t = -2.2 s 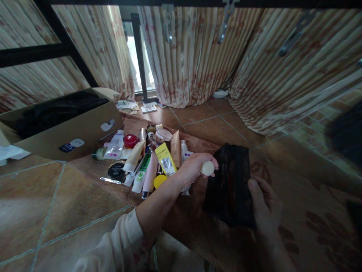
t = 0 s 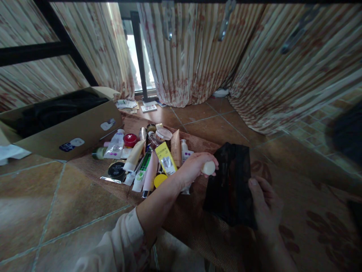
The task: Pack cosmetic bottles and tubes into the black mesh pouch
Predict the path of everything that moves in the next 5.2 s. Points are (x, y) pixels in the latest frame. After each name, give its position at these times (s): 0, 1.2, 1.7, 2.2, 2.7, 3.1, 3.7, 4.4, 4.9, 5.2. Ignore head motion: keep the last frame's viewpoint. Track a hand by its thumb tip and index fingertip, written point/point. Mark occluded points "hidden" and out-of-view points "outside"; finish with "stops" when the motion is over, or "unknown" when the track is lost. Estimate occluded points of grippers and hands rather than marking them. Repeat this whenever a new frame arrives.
small cream-yellow cosmetic jar: (209, 168) (209, 167) (209, 167) (209, 167) (209, 165) (208, 160) (211, 160) (213, 161) stops
left hand: (214, 158)/(219, 166) (215, 158)/(218, 166) (215, 158)/(218, 164) (214, 160)/(217, 163) (214, 150)/(216, 162) (209, 152)/(212, 156) (208, 160)/(215, 153) (211, 159)/(215, 156) (212, 157)/(217, 161) (213, 158)/(217, 161)

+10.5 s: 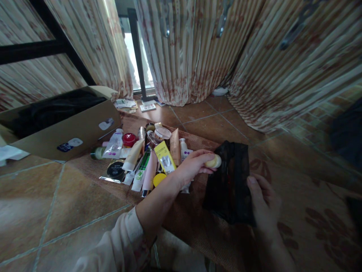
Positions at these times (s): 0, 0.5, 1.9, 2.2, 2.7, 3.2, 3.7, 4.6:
left hand: (215, 156)/(215, 157) (214, 157)/(216, 157) (218, 155)/(212, 164) stops

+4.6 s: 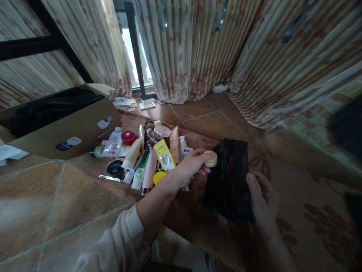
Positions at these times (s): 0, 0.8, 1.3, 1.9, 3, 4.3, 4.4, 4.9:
small cream-yellow cosmetic jar: (210, 159) (211, 159) (211, 159) (210, 159) (210, 159) (194, 214) (192, 216) (191, 217)
left hand: (216, 155)/(213, 160) (217, 155)/(213, 160) (217, 155)/(213, 160) (217, 155)/(213, 160) (215, 155)/(212, 160) (197, 217)/(197, 204) (198, 220)/(197, 207) (198, 225)/(193, 206)
right hand: (248, 174)/(242, 172) (248, 175)/(242, 173) (248, 175)/(243, 173) (248, 175)/(242, 173) (247, 174)/(241, 173) (238, 222)/(235, 209) (238, 224)/(233, 211) (242, 253)/(234, 234)

